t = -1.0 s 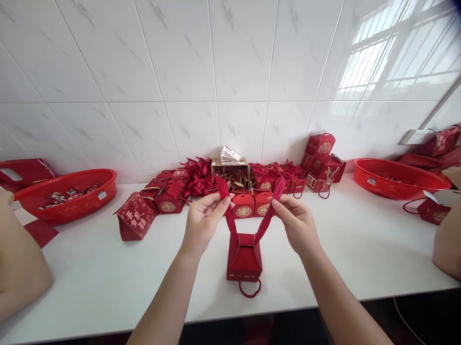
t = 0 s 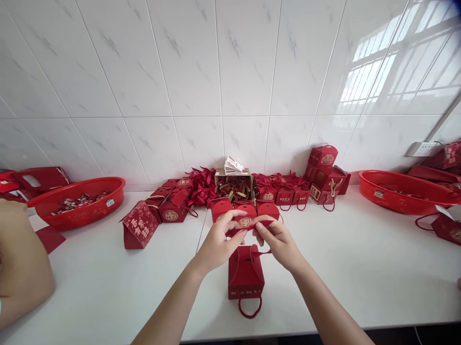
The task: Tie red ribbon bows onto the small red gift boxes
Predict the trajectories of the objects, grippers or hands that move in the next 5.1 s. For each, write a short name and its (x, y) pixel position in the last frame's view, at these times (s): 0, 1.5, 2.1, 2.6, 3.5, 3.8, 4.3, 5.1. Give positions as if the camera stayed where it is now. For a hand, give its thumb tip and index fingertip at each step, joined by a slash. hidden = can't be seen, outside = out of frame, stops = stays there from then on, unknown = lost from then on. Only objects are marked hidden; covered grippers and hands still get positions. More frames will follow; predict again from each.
red satin ribbon: (246, 233) (244, 255) (243, 261) stops
left hand: (248, 228)/(249, 217) (225, 256)/(220, 254) (235, 262)/(225, 269) (237, 264)/(226, 270) (238, 264)/(227, 271) (237, 263)/(227, 271) (221, 256)/(221, 258) (238, 266)/(252, 257)
right hand: (256, 222)/(248, 227) (272, 247)/(270, 245) (252, 256)/(257, 248) (255, 250)/(254, 244) (252, 249)/(250, 246) (253, 249)/(251, 245) (270, 266)/(274, 278) (246, 266)/(246, 271)

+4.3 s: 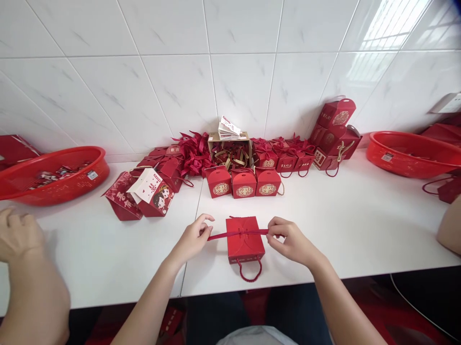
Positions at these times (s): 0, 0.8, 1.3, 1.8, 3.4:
small red gift box with red cord handle: (245, 240) (246, 245) (245, 247) (246, 250) (242, 250)
red satin ribbon: (243, 233) (241, 234) (241, 241) (245, 245) (234, 250)
left hand: (217, 228)/(217, 230) (236, 238)/(250, 229) (239, 242)/(248, 244) (242, 244)/(242, 242) (232, 230)/(220, 243)
right hand: (269, 236)/(273, 247) (244, 237)/(244, 242) (249, 241)/(254, 244) (251, 243)/(254, 244) (268, 246)/(271, 251)

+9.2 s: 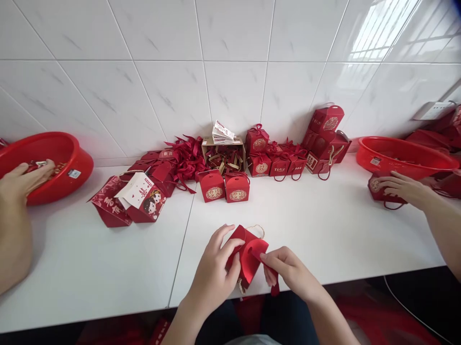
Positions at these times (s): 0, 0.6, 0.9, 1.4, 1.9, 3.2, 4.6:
red satin ribbon: (272, 273) (265, 276) (265, 279) (258, 263) hidden (231, 252) (242, 245)
left hand: (235, 254)/(245, 245) (241, 251)/(249, 246) (241, 249)/(247, 251) (239, 243)/(244, 238) (219, 242)/(218, 238) (211, 242)/(208, 251) (211, 247)/(218, 253)
right hand: (259, 251)/(273, 287) (251, 251)/(266, 292) (253, 251)/(267, 288) (252, 242)/(246, 242) unknown

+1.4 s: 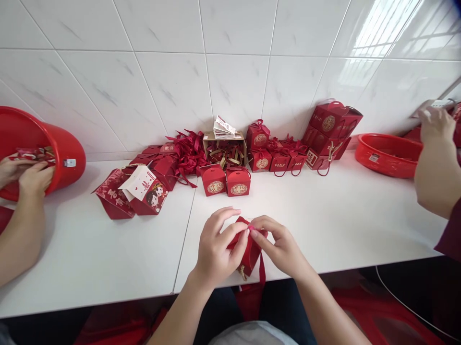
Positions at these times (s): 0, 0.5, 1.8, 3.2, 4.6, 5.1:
red satin ribbon: (259, 249) hidden (232, 242) (243, 235) (241, 239) (242, 234)
left hand: (241, 232)/(246, 227) (222, 232)/(221, 229) (213, 232)/(210, 241) (214, 236)/(220, 242) (203, 248)/(200, 254) (172, 221)/(171, 220)

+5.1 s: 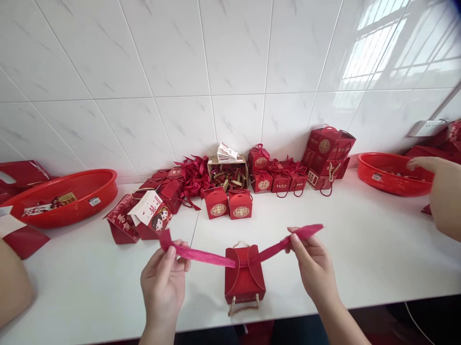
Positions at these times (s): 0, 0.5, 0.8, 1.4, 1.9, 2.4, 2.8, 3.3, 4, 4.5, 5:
small red gift box with gold cord handle: (244, 274) (244, 284) (243, 283) (246, 277) (246, 277) (246, 277) (246, 277) (246, 277) (252, 280) (252, 290) (252, 290)
red satin ribbon: (244, 263) (242, 270) (241, 273) (242, 233) (238, 247) (244, 259) (245, 267) (246, 267) (250, 268) (254, 271) (250, 273)
left hand: (177, 248)/(176, 247) (224, 215)/(229, 213) (227, 217)/(229, 214) (242, 240)/(230, 221) (234, 234)/(234, 230) (186, 260)/(186, 259) (207, 273)/(206, 267) (233, 270)/(224, 279) (240, 267)/(246, 269) (242, 278)/(259, 274) (245, 281)/(255, 281)
right hand: (291, 237)/(286, 233) (256, 222)/(248, 229) (257, 225)/(249, 229) (246, 237)/(237, 241) (255, 240)/(237, 244) (302, 250)/(297, 256) (289, 253)/(289, 241) (260, 265)/(268, 254) (261, 266)/(264, 276) (257, 281)/(259, 284) (258, 283)/(257, 286)

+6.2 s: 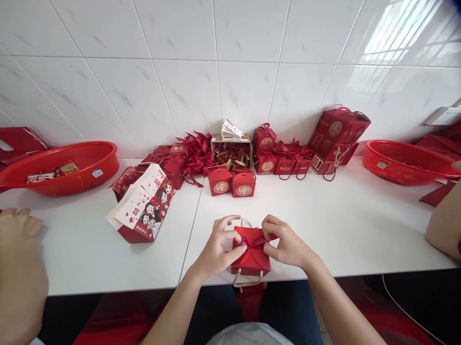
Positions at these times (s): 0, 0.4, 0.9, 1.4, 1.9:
left hand: (241, 245)/(237, 251) (245, 245)/(233, 253) (244, 246)/(232, 256) (243, 239)/(231, 248) (233, 235)/(226, 244)

